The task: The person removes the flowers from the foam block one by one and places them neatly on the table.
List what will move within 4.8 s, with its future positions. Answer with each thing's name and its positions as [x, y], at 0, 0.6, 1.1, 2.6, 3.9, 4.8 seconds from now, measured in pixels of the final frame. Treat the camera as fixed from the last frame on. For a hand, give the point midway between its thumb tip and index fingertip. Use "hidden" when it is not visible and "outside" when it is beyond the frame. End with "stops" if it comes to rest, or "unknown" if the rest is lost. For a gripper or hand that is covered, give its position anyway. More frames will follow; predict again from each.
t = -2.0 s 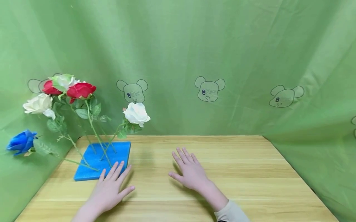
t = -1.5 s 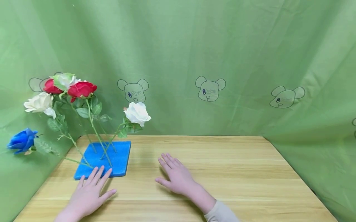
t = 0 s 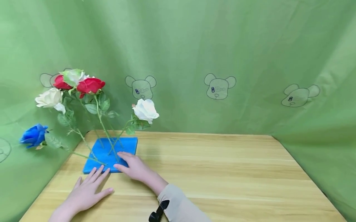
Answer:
red rose with long stem: [99, 114] [97, 114] [97, 115] [95, 115] [162, 123] [216, 120]
right hand: [126, 157] [124, 155] [124, 154] [124, 155] [150, 162] [191, 163]

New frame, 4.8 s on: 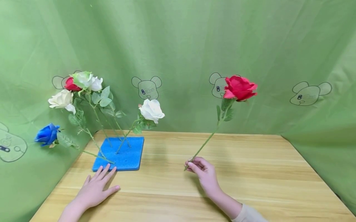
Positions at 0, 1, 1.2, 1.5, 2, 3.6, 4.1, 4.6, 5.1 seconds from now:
red rose with long stem: [221, 119] [266, 125] [266, 127] [277, 133] [288, 141] hidden hidden [279, 159] [279, 159]
right hand: [197, 162] [245, 173] [250, 175] [269, 179] [294, 184] unknown

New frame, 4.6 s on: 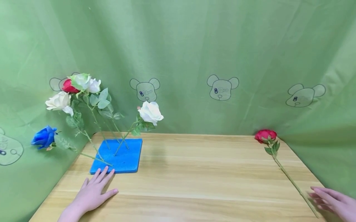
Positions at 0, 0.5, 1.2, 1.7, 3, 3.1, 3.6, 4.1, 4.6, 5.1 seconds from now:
right hand: [320, 188] [308, 177] [272, 163] [246, 161] [181, 165] [177, 165] [159, 162] [144, 159] [135, 153] [131, 150]

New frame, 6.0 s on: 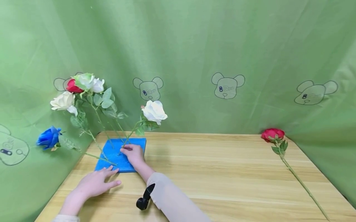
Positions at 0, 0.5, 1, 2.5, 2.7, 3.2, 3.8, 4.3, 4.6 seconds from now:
white rose with long stem: [138, 126] [139, 126] [137, 126] [150, 116] [152, 117] [162, 121] [177, 127] [193, 131] [208, 135]
right hand: [131, 147] [130, 147] [130, 147] [139, 146] [141, 147] [153, 157] [172, 165] [191, 170] [207, 175]

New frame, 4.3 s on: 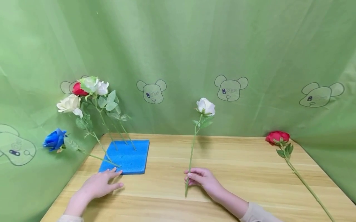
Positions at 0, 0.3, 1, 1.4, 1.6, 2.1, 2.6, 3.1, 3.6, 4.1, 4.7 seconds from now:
white rose with long stem: [196, 133] [211, 137] [231, 144] [243, 148] [251, 150] [262, 155] [266, 157] [267, 159] stops
right hand: [194, 173] [210, 177] [233, 183] [249, 186] [259, 187] [277, 188] [286, 188] [291, 189] [294, 191] [294, 188] [298, 188]

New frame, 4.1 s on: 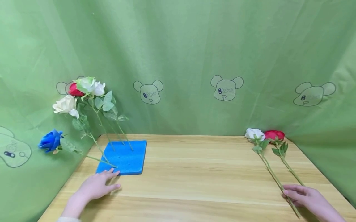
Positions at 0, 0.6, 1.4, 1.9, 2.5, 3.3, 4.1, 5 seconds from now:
right hand: [289, 185] [293, 186] [270, 168] [246, 162] [216, 157] [184, 153] [153, 160] [131, 155]

